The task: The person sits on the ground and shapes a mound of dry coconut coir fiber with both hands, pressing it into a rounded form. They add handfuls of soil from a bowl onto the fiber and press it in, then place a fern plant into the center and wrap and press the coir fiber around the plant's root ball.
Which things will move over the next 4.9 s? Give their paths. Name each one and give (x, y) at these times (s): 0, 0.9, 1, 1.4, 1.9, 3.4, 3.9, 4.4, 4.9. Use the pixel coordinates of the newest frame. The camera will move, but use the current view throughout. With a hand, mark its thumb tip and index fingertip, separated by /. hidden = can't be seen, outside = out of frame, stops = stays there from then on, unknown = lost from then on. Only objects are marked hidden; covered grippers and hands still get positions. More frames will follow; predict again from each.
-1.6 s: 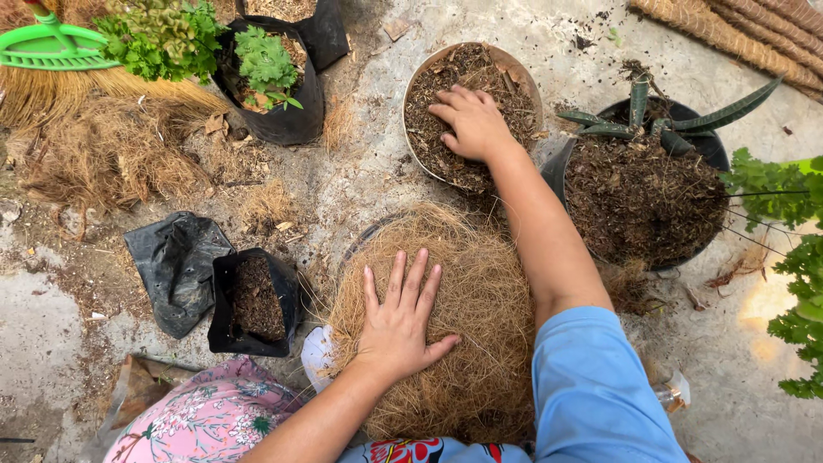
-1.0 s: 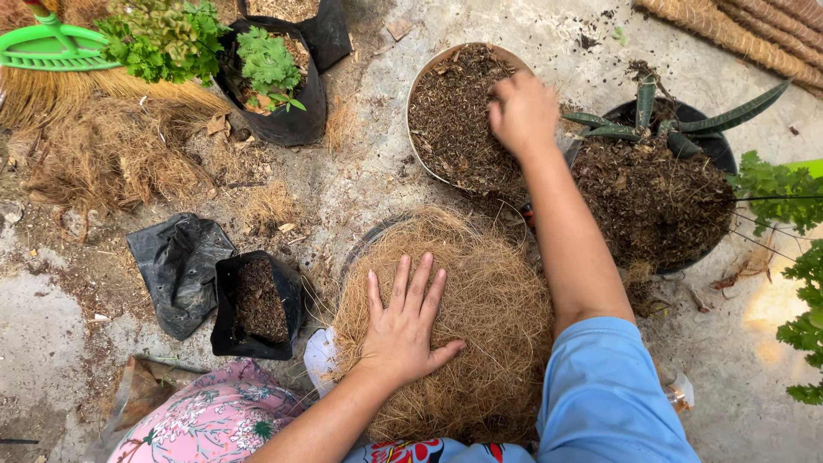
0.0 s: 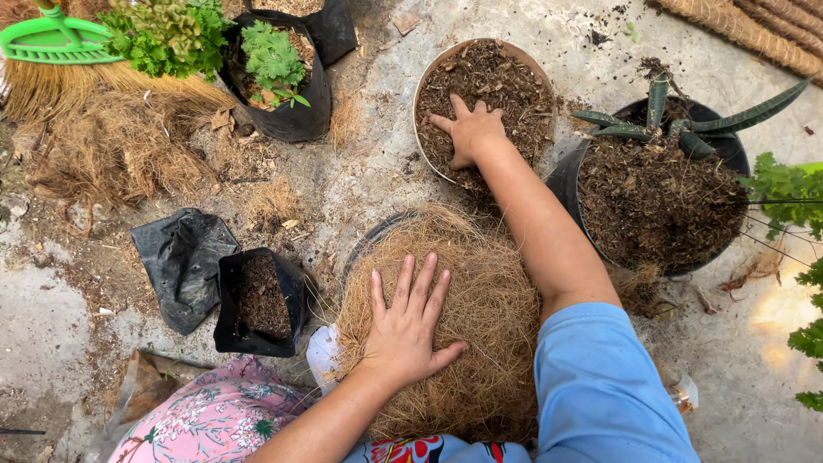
handful of dark soil: hidden (449, 122) (464, 106) (506, 60) (488, 182) (408, 274) hidden hidden hidden
left hand: (462, 347)/(442, 269) (464, 344)/(443, 266) (465, 343)/(444, 265) (465, 329)/(444, 253) (435, 250)/(426, 193) (379, 265)/(371, 231) (367, 266)/(342, 227) (445, 306)/(438, 258) (438, 268)/(427, 216)
right hand: (451, 172)/(426, 116) (451, 148)/(436, 110) (455, 132)/(446, 94) (491, 97)/(488, 47) (487, 220)/(458, 159) (432, 320)/(398, 287) (489, 339)/(473, 338) (480, 297)/(461, 262) (454, 221)/(442, 204)

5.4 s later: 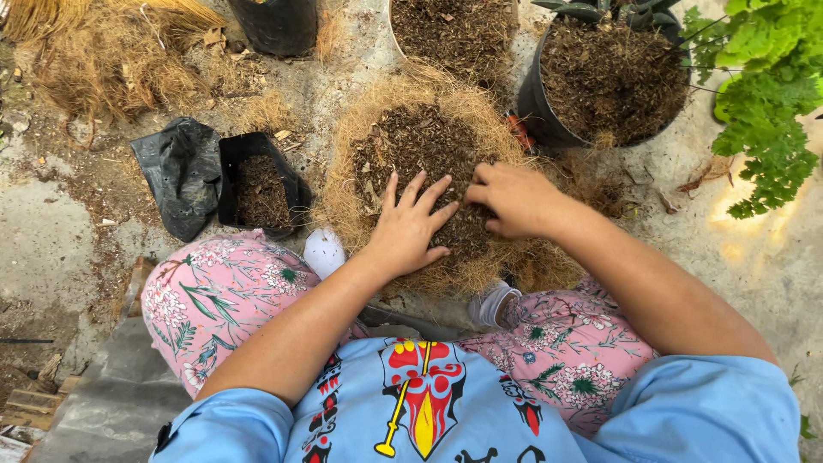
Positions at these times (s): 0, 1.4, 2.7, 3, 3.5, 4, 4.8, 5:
handful of dark soil: hidden hidden hidden hidden hidden hidden (446, 28) (451, 48)
left hand: (445, 252)/(453, 204) (427, 243)/(437, 220) (436, 259)/(440, 218) (435, 261)/(439, 219) (434, 258)/(437, 219) (431, 256)/(436, 216) (425, 230)/(423, 193) (407, 201)/(398, 170)
right hand: (493, 225)/(474, 200) (478, 103)/(477, 85) (421, 99)/(418, 66) (422, 63)/(430, 3) (425, 123)/(406, 79) (434, 106)/(412, 79) (445, 62)/(439, 3) (454, 85)/(442, 26)

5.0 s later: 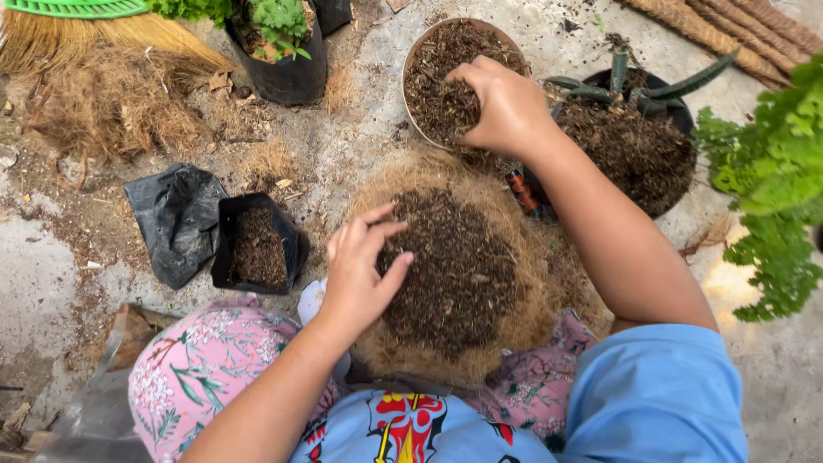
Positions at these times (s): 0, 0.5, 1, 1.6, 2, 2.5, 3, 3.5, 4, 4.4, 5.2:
handful of dark soil: (460, 105) (459, 229) hidden hidden hidden hidden hidden hidden hidden hidden hidden
left hand: (409, 261)/(401, 229) (414, 258)/(404, 226) (392, 240)/(380, 208) (371, 229)/(351, 197) (368, 228)/(355, 198) (418, 300)/(422, 261) (426, 309)/(436, 261) (426, 300)/(435, 294) (436, 329)/(443, 300) (393, 252)/(390, 231) (417, 291)/(419, 259)
right hand: (462, 141)/(453, 85) (476, 252)/(450, 202) (470, 240)/(462, 188) (416, 245)/(398, 206) (432, 291)/(393, 272) (474, 303)/(453, 300) (491, 285)/(473, 262) (476, 224)/(458, 197) (431, 224)/(402, 204) (426, 248)/(394, 222) (490, 303)/(460, 288)

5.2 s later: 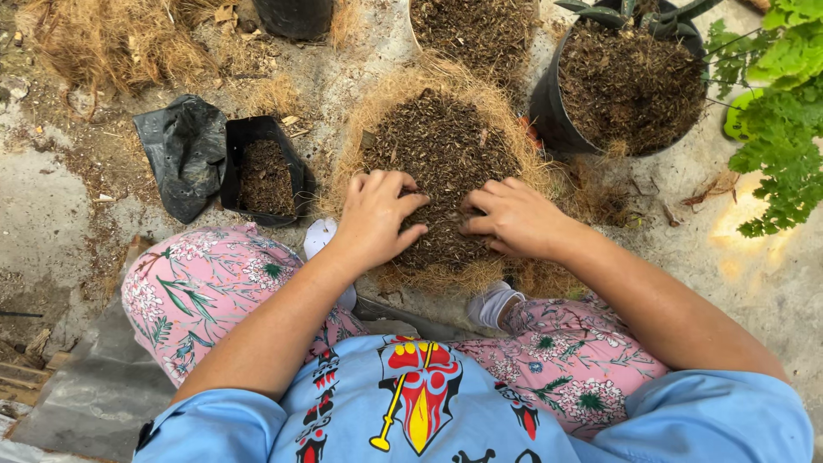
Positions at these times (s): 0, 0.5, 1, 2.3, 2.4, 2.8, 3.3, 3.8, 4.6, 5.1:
left hand: (422, 233)/(424, 200) (425, 263)/(441, 236) (454, 245)/(465, 194) (423, 199)/(418, 162) (429, 205)/(425, 168) (429, 216)/(431, 180) (429, 231)/(433, 199) (428, 237)/(433, 203) stops
right hand: (494, 248)/(465, 232) (494, 267)/(468, 265) (492, 203)/(481, 168) (482, 116)/(481, 115) (496, 64)/(493, 61) (450, 90)/(445, 43) (459, 112)/(450, 66) (451, 58)/(444, 26) (436, 117)/(417, 59) (438, 112)/(416, 76)

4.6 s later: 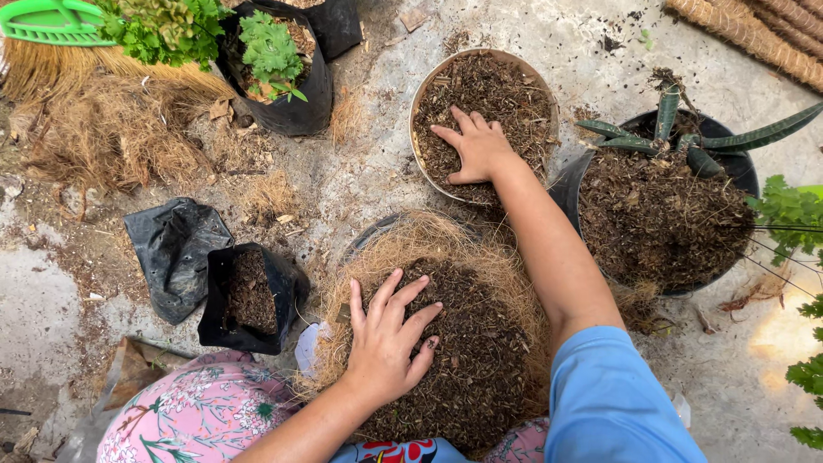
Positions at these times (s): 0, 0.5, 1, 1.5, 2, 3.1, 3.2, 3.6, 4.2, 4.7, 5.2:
handful of dark soil: hidden hidden (471, 107) (463, 281) hidden hidden hidden hidden hidden hidden hidden
left hand: (431, 342)/(436, 308) (430, 341)/(435, 308) (403, 306)/(402, 275) (371, 271)/(373, 254) (368, 278)/(368, 257) (431, 324)/(430, 289) (439, 344)/(439, 309) (421, 339)/(429, 312) (411, 300)/(414, 281) (429, 320)/(431, 298) (411, 312)/(400, 266)
right hand: (447, 184)/(428, 124) (449, 177)/(427, 140) (460, 130)/(454, 99) (485, 298)/(443, 266) (476, 265)/(461, 222) (524, 269)/(510, 250) (505, 283)/(496, 259) (467, 352)/(446, 321) (484, 293)/(477, 261) (454, 230)/(442, 208) (437, 316)/(417, 271)

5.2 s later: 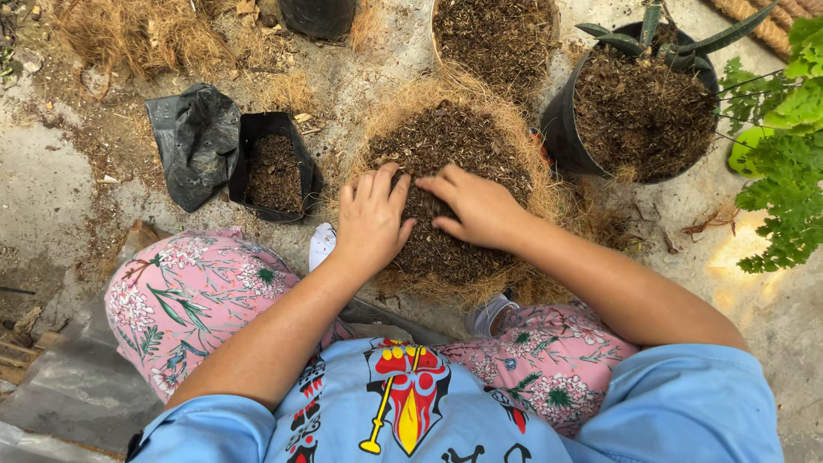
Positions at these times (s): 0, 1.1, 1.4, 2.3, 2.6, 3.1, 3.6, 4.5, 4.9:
left hand: (413, 224)/(407, 174) (440, 278)/(472, 243) (426, 269)/(435, 259) (421, 226)/(413, 189) (432, 227)/(426, 186) (429, 238)/(430, 203) (428, 242)/(430, 211) (426, 244)/(429, 215) (411, 226)/(415, 201)
right hand: (437, 227)/(421, 183) (484, 199)/(472, 165) (460, 169)/(449, 141) (489, 225)/(475, 212) (518, 82)/(515, 62) (482, 118)/(455, 85) (485, 56)/(479, 44) (448, 122)/(429, 90) (465, 52)/(463, 29)

